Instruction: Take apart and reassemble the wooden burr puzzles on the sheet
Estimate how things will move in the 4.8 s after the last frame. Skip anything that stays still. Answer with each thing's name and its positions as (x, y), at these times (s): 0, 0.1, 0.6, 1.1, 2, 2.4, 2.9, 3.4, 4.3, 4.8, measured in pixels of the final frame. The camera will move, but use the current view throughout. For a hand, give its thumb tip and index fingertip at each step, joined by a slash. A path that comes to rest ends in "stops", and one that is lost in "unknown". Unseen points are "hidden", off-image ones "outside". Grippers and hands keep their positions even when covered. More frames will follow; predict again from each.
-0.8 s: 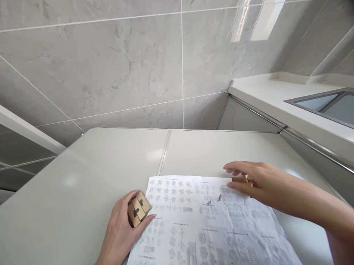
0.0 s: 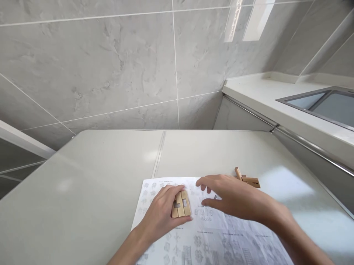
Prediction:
pale notched wooden block marked 1: (175, 207) (174, 208) (171, 198) (172, 193) (174, 201) (173, 201) (169, 194) (168, 193) (172, 198) (173, 202)
pale notched wooden block: (186, 203) (186, 204) (188, 202) (187, 195) (170, 192) (169, 192) (166, 186) (165, 185) (167, 188) (166, 193)
pale notched wooden block marked 2: (180, 205) (180, 205) (175, 209) (175, 209) (175, 209) (175, 209) (175, 209) (181, 199) (174, 189) (174, 195)
left hand: (190, 218)/(187, 189) (189, 224)/(185, 188) (178, 216)/(173, 186) (179, 205)/(172, 181) (180, 213)/(171, 185) (181, 214)/(170, 186) (177, 203)/(166, 180) (175, 199)/(165, 179) (178, 203)/(167, 183) (178, 205)/(170, 186)
right hand: (204, 201)/(199, 194) (203, 207)/(196, 198) (195, 211)/(188, 201) (179, 202)/(192, 198) (174, 191)/(177, 195) (174, 190)/(176, 194) (175, 190)/(177, 195) (185, 195)/(180, 197) (178, 191)/(182, 198) (179, 198)/(182, 204)

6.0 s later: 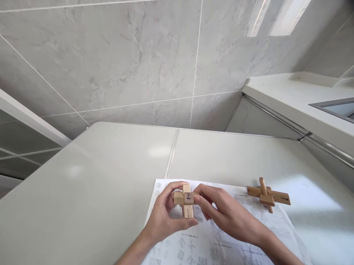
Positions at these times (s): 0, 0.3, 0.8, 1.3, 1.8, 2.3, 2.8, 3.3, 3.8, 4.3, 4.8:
pale notched wooden block marked 1: (188, 206) (189, 211) (220, 192) (243, 187) stops
pale notched wooden block: (180, 198) (181, 205) (219, 189) (246, 187) stops
pale notched wooden block marked 2: (189, 198) (190, 205) (222, 190) (245, 191) stops
flat brown notched slat marked 1: (278, 197) (278, 197) (278, 197) (278, 197) (278, 197) (278, 197) (278, 197) (278, 197) (278, 197) (282, 189) (207, 195)
flat brown slat with slot: (264, 189) (264, 189) (264, 189) (264, 189) (264, 189) (264, 189) (264, 189) (264, 189) (264, 189) (279, 187) (205, 208)
flat brown notched slat marked 3: (267, 199) (267, 199) (267, 199) (267, 199) (267, 199) (267, 199) (267, 199) (267, 199) (267, 199) (287, 194) (216, 207)
left hand: (198, 225)/(187, 188) (199, 232)/(189, 191) (186, 188)/(185, 182) (188, 190)/(188, 189) (190, 189)/(189, 199) (190, 189)/(188, 201) (189, 189)/(188, 200) (189, 189)/(188, 200) (191, 189)/(188, 199) (191, 192)/(189, 203) (190, 236)/(201, 191)
right hand: (193, 193)/(201, 211) (191, 197)/(204, 217) (224, 194)/(220, 207) (235, 194)/(234, 206) (214, 210)/(217, 223) (215, 209)/(217, 221) (216, 210)/(218, 220) (218, 209)/(220, 221) (247, 198)/(241, 213) (271, 189)/(269, 207) (200, 222)/(217, 250)

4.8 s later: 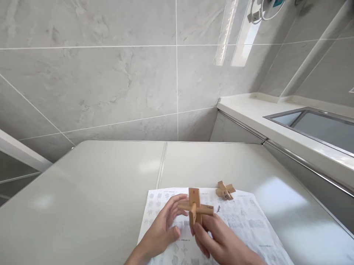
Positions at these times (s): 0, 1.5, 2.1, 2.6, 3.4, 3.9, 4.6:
flat brown notched slat marked 1: (194, 200) (182, 205) (183, 210) (185, 218) (184, 209) (185, 206) (181, 199)
flat brown slat with slot: (194, 212) (181, 213) (181, 218) (182, 220) (181, 220) (182, 217) (182, 213)
flat brown notched slat marked 3: (202, 210) (176, 212) (176, 218) (176, 222) (175, 216) (177, 214) (189, 209)
left hand: (179, 232)/(189, 197) (187, 235)/(181, 191) (182, 244)/(178, 194) (182, 252)/(179, 199) (187, 248)/(180, 193) (186, 243)/(180, 191) (186, 230)/(180, 189)
right hand: (189, 223)/(204, 247) (189, 199)/(197, 216) (188, 206)/(197, 223) (190, 207)/(195, 225) (190, 202)/(194, 221) (191, 201)/(195, 221) (192, 197)/(198, 217)

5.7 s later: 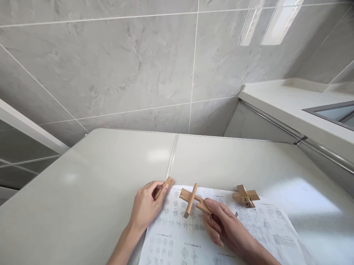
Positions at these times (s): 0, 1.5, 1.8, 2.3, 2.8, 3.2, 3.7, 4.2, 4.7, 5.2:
flat brown notched slat marked 1: (166, 186) (164, 188) (164, 188) (164, 188) (164, 188) (163, 190) (161, 192) (160, 193) hidden hidden
flat brown slat with slot: (191, 201) (184, 218) (180, 214) (179, 213) (157, 206) (168, 209) (168, 204) (167, 200) hidden hidden
flat brown notched slat marked 3: (197, 202) (197, 220) (197, 218) (198, 221) (211, 225) (193, 226) (178, 222) (173, 219) (178, 219) (177, 211)
left hand: (167, 185)/(168, 190) (187, 251)/(188, 194) (185, 243)/(185, 192) (181, 238)/(186, 193) (161, 228)/(167, 181) (167, 227)/(181, 195) (166, 221)/(185, 195) (164, 192)/(169, 178) (176, 204)/(179, 186) (177, 210)/(180, 185)
right hand: (205, 198)/(213, 222) (204, 209)/(218, 232) (203, 207)/(217, 229) (204, 207)/(218, 230) (221, 206)/(236, 235) (200, 216)/(203, 236) (172, 216)/(174, 228) (159, 230)/(162, 227) outside/(180, 257) (246, 239)/(242, 251)

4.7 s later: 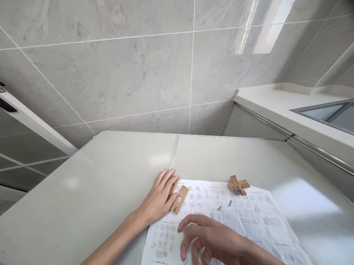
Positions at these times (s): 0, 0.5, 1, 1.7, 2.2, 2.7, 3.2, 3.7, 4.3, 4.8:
pale notched wooden block marked 1: (238, 185) (238, 185) (238, 185) (217, 194) (207, 216) (210, 226) (214, 226) (206, 215) (199, 205) (206, 213)
pale notched wooden block: (241, 185) (241, 185) (241, 185) (216, 192) (203, 205) (208, 212) (209, 211) (202, 201) (197, 194) (204, 202)
pale notched wooden block marked 2: (238, 189) (238, 189) (238, 189) (215, 191) (213, 210) (217, 216) (218, 219) (214, 206) (214, 207) (213, 204)
flat brown notched slat marked 3: (180, 199) (177, 195) (174, 192) stops
left hand: (178, 193)/(180, 178) (179, 198)/(181, 177) (181, 200)/(183, 176) (211, 201)/(211, 189) (220, 236)/(218, 203) (224, 256)/(220, 207) (230, 252)/(218, 202) (221, 232)/(210, 196) (214, 218)/(200, 189) (222, 234)/(207, 197)
right hand: (183, 236)/(181, 232) (235, 212)/(234, 225) (254, 192)/(249, 187) (224, 200)/(220, 209) (214, 217)/(212, 234) (207, 223)/(216, 238) (212, 219)/(209, 215) (215, 215)/(206, 204) (214, 214)/(215, 213) (216, 216)/(213, 206)

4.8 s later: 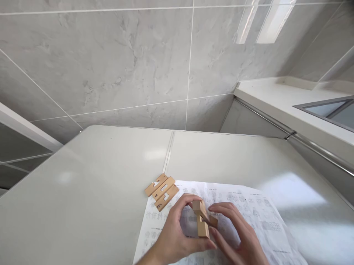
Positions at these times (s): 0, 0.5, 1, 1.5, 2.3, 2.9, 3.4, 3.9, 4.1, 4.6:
pale notched wooden block marked 1: (202, 224) (203, 220) (198, 222) (199, 218) (192, 225) (136, 220) (136, 219) (137, 225) stops
pale notched wooden block: (200, 210) (213, 220) (213, 204) (213, 212) (206, 221) (148, 209) (150, 207) (150, 211) stops
pale notched wooden block marked 2: (213, 222) (213, 222) (213, 222) (213, 222) (205, 230) (143, 224) (142, 224) (141, 227) (140, 227) (141, 222)
left hand: (221, 253)/(204, 204) (222, 254)/(207, 205) (203, 233)/(196, 211) (208, 235)/(202, 208) (203, 231)/(207, 209) (148, 219)/(141, 201) (150, 220)/(141, 198) (133, 212)/(136, 200) (137, 214)/(137, 201) (148, 226)/(137, 202)
right hand: (213, 224)/(210, 213) (218, 226)/(215, 225) (218, 209)/(218, 209) (216, 215)/(214, 214) (214, 219)/(209, 222) (214, 220)/(208, 222) (213, 222)/(207, 225) (211, 222)/(207, 226) stops

